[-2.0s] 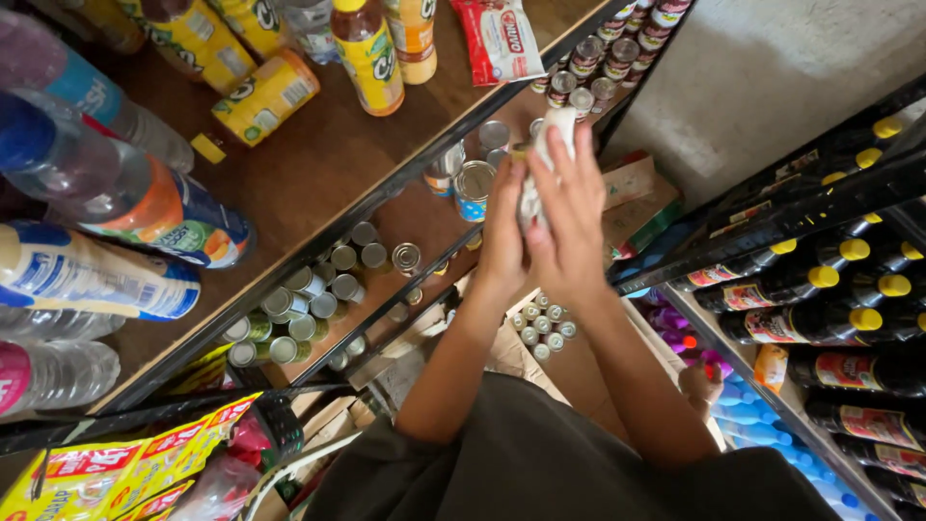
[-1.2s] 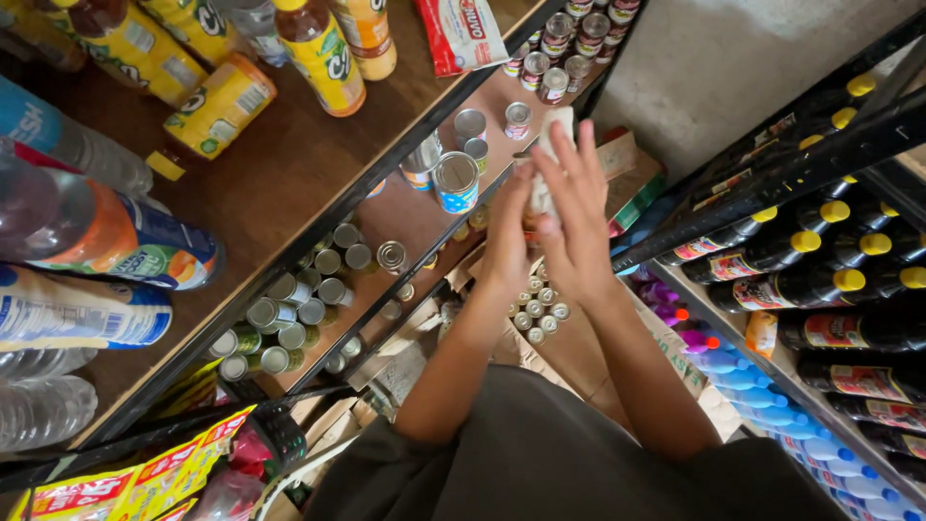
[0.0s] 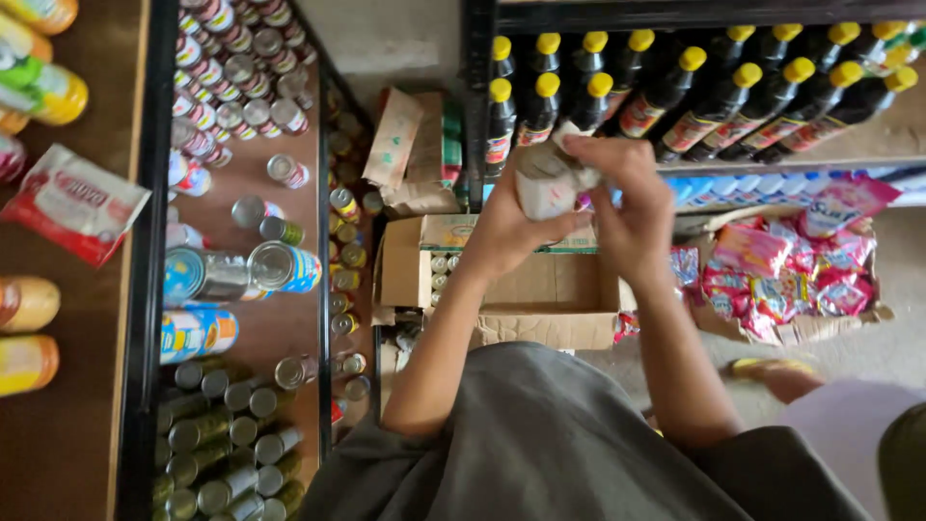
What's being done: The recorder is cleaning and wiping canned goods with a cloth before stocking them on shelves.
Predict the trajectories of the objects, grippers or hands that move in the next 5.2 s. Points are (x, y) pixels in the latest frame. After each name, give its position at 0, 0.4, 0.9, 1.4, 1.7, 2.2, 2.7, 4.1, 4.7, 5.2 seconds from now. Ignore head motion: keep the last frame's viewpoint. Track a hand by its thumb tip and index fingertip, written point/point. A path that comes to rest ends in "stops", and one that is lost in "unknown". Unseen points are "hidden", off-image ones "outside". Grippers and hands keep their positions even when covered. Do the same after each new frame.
white-labelled pull-tab can: (544, 181) (594, 184) (602, 206) (584, 200) (584, 198) (569, 188) (561, 184) (580, 191) (600, 191) (607, 202)
white wiping cloth: (576, 156) (642, 216) (647, 188) (614, 195) (614, 181) (608, 194) (589, 198) (629, 185) (617, 204) (643, 172)
left hand: (594, 224)/(563, 158) (613, 212)/(611, 155) (618, 223)/(621, 180) (600, 210)/(605, 173) (604, 209)/(599, 170) (580, 199)/(594, 160) (598, 185)/(587, 157) (593, 191)/(600, 157) (627, 199)/(625, 168) (622, 211)/(625, 174)
right hand: (585, 177)/(571, 146) (640, 210)/(635, 201) (656, 200)/(642, 191) (620, 195)/(614, 184) (618, 183)/(613, 174) (604, 208)/(596, 200) (587, 213)/(581, 202) (627, 208)/(623, 193) (622, 227)/(619, 217) (650, 192)/(646, 181)

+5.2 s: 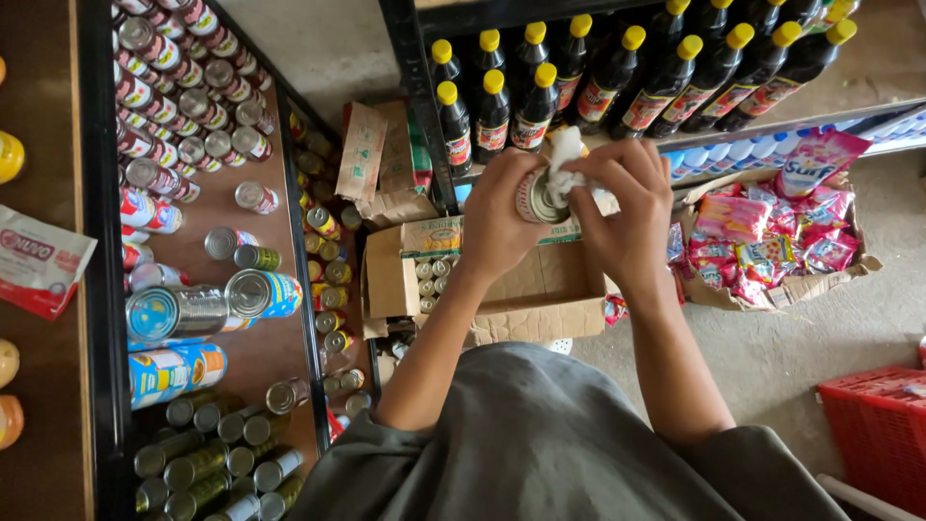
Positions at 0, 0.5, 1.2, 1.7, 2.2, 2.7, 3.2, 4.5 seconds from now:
white-labelled pull-tab can: (540, 195) (525, 172) (537, 190) (530, 182) (521, 177) (522, 179) (516, 168) (506, 174)
white wiping cloth: (564, 162) (561, 192) (553, 185) (552, 178) (538, 178) (537, 182) (525, 193) (509, 198)
left hand: (558, 202)/(550, 165) (511, 139)/(543, 151) (535, 158)/(544, 170) (517, 147)/(525, 162) (507, 141)/(508, 155) (506, 144)/(506, 157) (503, 133)/(503, 140) (491, 138)/(491, 143)
right hand: (575, 181)/(567, 171) (565, 206)/(580, 205) (552, 195)/(532, 196) (559, 172)/(549, 176) (546, 172)/(533, 183) (548, 176)/(537, 183) (532, 194)/(520, 204) (510, 192)/(500, 202)

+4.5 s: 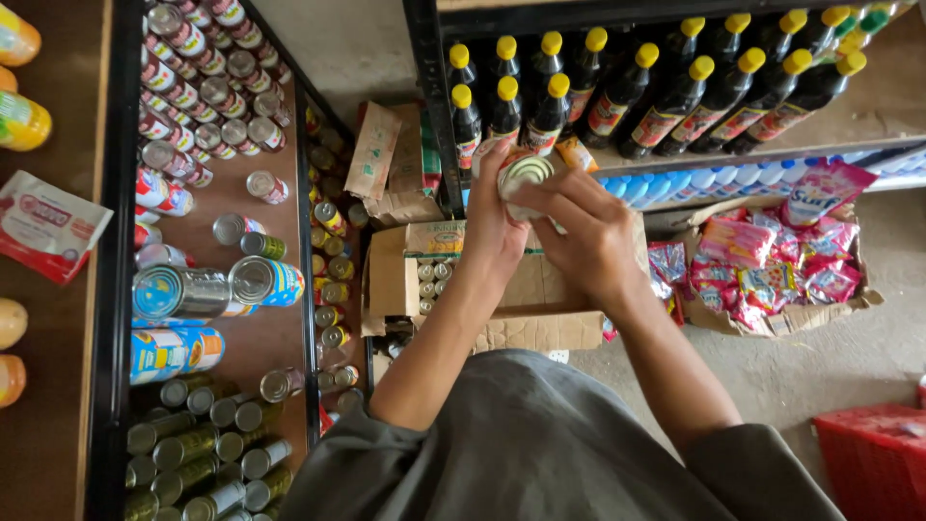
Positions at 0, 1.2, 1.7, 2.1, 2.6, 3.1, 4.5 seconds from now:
white-labelled pull-tab can: (521, 178) (525, 176) (544, 158) (493, 60) outside outside hidden
white wiping cloth: (524, 200) (553, 183) (575, 186) (563, 33) outside outside (556, 157)
left hand: (509, 141)/(508, 146) (505, 137)/(522, 152) (522, 123)/(538, 138) (475, 39)/(451, 50) outside outside (550, 162)/(544, 144)
right hand: (525, 194)/(515, 202) (555, 175)/(555, 183) (580, 173)/(564, 180) (561, 44)/(558, 24) outside outside (558, 158)/(548, 150)

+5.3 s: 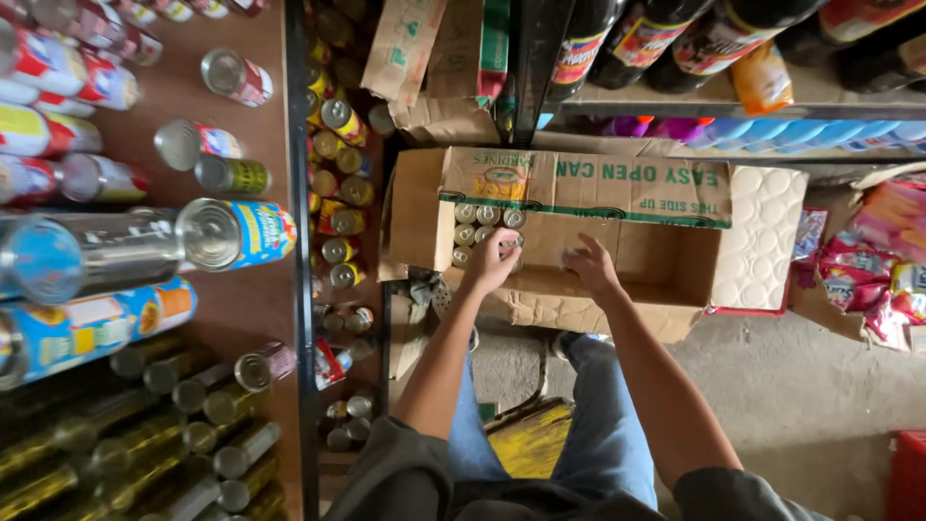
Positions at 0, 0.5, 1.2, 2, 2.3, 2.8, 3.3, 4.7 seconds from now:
white wiping cloth: (582, 256) (565, 155) (571, 175) (875, 440) hidden hidden hidden hidden
white-labelled pull-tab can: (512, 219) (512, 219) (503, 211) (692, 267) outside hidden outside hidden
cardboard box flap with green print: (584, 188) (545, 153) (564, 144) (571, 157) stops
left hand: (520, 249)/(518, 235) (499, 233)/(498, 223) (512, 223)/(496, 205) (643, 231)/(644, 184) outside unknown
right hand: (562, 261)/(572, 233) (565, 167)/(562, 142) (574, 181)/(570, 147) outside/(801, 451) unknown

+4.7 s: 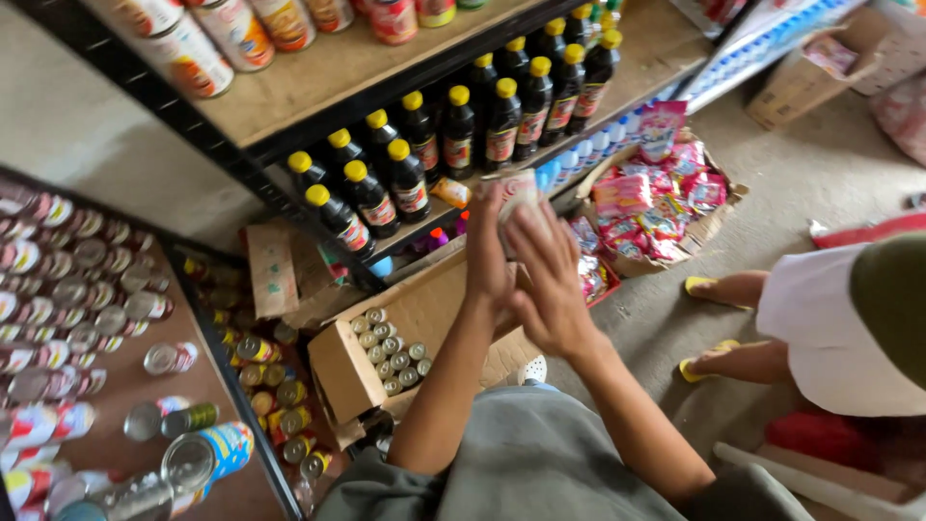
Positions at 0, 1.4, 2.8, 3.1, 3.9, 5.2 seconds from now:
white wiping cloth: (518, 214) (374, 272) (361, 268) (378, 285) (375, 243) (355, 240)
white-labelled pull-tab can: (515, 205) (352, 253) (356, 275) (360, 269) (394, 284) (383, 276)
left hand: (501, 188)/(517, 190) (327, 243)/(349, 232) (342, 263)/(369, 260) (339, 259)/(353, 248) (369, 257)/(397, 233) (362, 263)/(378, 247)
right hand: (510, 304)/(508, 227) (402, 343)/(368, 290) (398, 349)/(364, 285) (400, 360)/(368, 297) (404, 327)/(378, 262) (393, 323)/(355, 255)

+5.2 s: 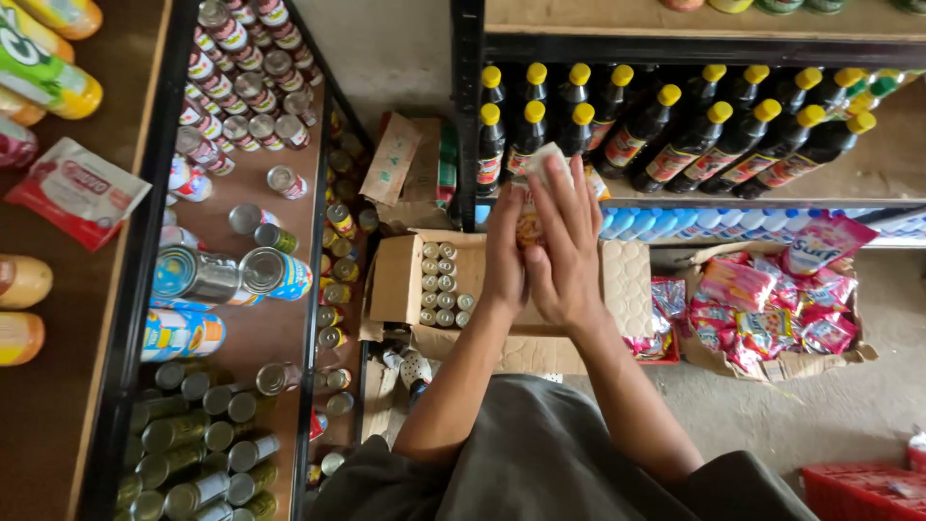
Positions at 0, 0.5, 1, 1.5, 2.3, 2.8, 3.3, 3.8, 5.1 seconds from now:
white wiping cloth: (544, 162) (528, 161) (566, 179) (551, 211) (566, 144) (562, 148) (558, 148) (551, 149) (555, 129)
white-labelled pull-tab can: (531, 211) (511, 219) (546, 213) (543, 189) (543, 197) (542, 206) (534, 201) (530, 200) (529, 191)
left hand: (523, 188)/(543, 183) (512, 189)/(533, 182) (547, 174)/(576, 169) (508, 171)/(537, 161) (544, 168)/(559, 153) (537, 173)/(564, 189) (531, 159)/(562, 167) (541, 156)/(558, 151) (508, 154)/(531, 156)
right hand: (529, 255)/(530, 177) (514, 257)/(518, 177) (543, 271)/(554, 196) (515, 295)/(522, 218) (543, 250)/(545, 169) (537, 250)/(544, 172) (533, 247)/(541, 170) (527, 254)/(531, 172) (532, 229)/(537, 143)

